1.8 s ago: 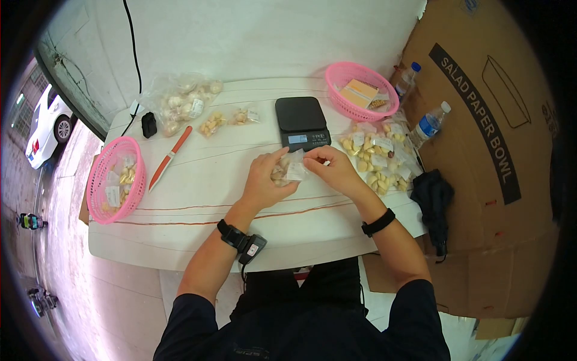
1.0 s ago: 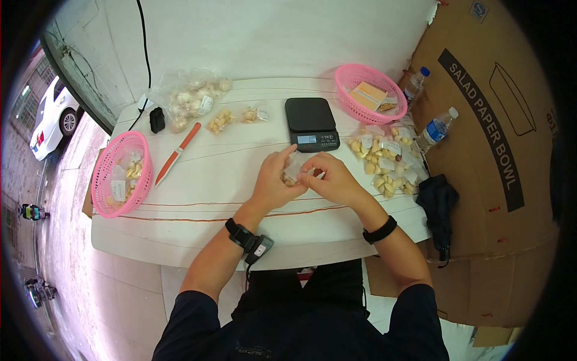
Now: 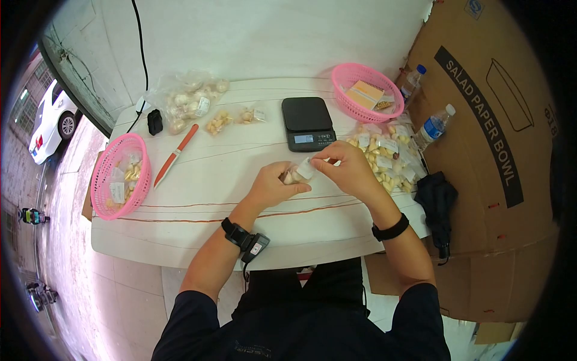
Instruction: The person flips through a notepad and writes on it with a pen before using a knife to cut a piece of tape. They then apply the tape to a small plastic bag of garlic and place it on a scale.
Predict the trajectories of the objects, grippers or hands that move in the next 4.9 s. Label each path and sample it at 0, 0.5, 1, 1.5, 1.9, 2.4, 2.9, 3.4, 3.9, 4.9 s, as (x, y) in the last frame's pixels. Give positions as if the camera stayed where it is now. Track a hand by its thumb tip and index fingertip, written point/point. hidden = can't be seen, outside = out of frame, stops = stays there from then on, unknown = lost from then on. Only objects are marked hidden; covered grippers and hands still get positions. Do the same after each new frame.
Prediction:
small labeled plastic bag of garlic: (298, 172) (301, 175) (302, 184) (299, 186) (298, 187) (298, 188) (299, 187) (298, 189) (299, 179) (300, 192)
left hand: (308, 189)/(299, 177) (309, 193)/(304, 181) (292, 166)/(301, 176) (289, 163)/(302, 178) (289, 163)/(302, 179) (289, 164)/(301, 180) (288, 160)/(305, 180) (289, 163)/(304, 179) (286, 159)/(302, 173) (295, 173)/(296, 174)
right hand: (314, 163)/(316, 160) (311, 160)/(313, 160) (311, 163)/(308, 168) (307, 179)/(304, 178) (306, 182)/(306, 181) (307, 178)/(301, 180) (308, 178)/(305, 180) (310, 177)/(306, 176) (315, 167)/(315, 168) (304, 172)/(305, 172)

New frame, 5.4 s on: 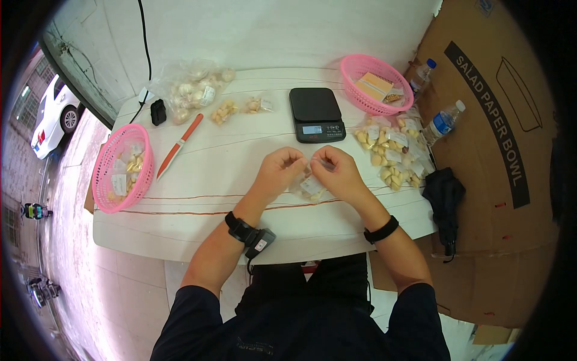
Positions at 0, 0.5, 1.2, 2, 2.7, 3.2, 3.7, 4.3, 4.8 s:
small labeled plastic bag of garlic: (309, 185) (306, 182) (305, 178) (309, 187) (305, 180) (303, 182) (319, 98) stops
left hand: (303, 161)/(304, 162) (301, 157)/(302, 158) (298, 156)/(299, 159) (301, 161)/(301, 164) (296, 156)/(296, 159) (297, 154)/(298, 157) (281, 139)/(283, 141) (279, 141)/(280, 142) (265, 138)/(264, 135)
right hand: (312, 162)/(314, 164) (313, 163)/(316, 165) (323, 163)/(325, 166) (309, 167)/(312, 163) (332, 166)/(335, 165) (314, 163)/(319, 164) (340, 92)/(336, 98) (345, 100)/(350, 101) (353, 142)/(355, 141)

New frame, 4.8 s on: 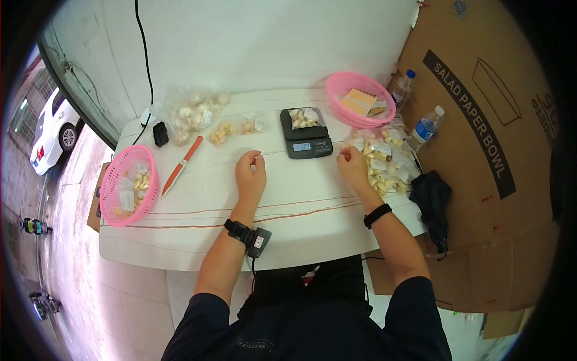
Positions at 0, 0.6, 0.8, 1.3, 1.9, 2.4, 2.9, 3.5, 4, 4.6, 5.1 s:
small labeled plastic bag of garlic: (304, 117) (304, 117) (304, 117) (304, 117) (304, 117) (307, 117) (303, 117) (264, 169) (268, 181) (271, 177) (277, 179)
left hand: (260, 157)/(259, 154) (257, 158)/(257, 156) (259, 159)/(258, 157) (270, 134)/(267, 129) (304, 119)/(294, 101) (304, 117)/(291, 102) (302, 126)/(291, 106) (264, 175)/(255, 164) (273, 184)/(266, 182) (272, 183)/(265, 171) (274, 173)/(261, 149)

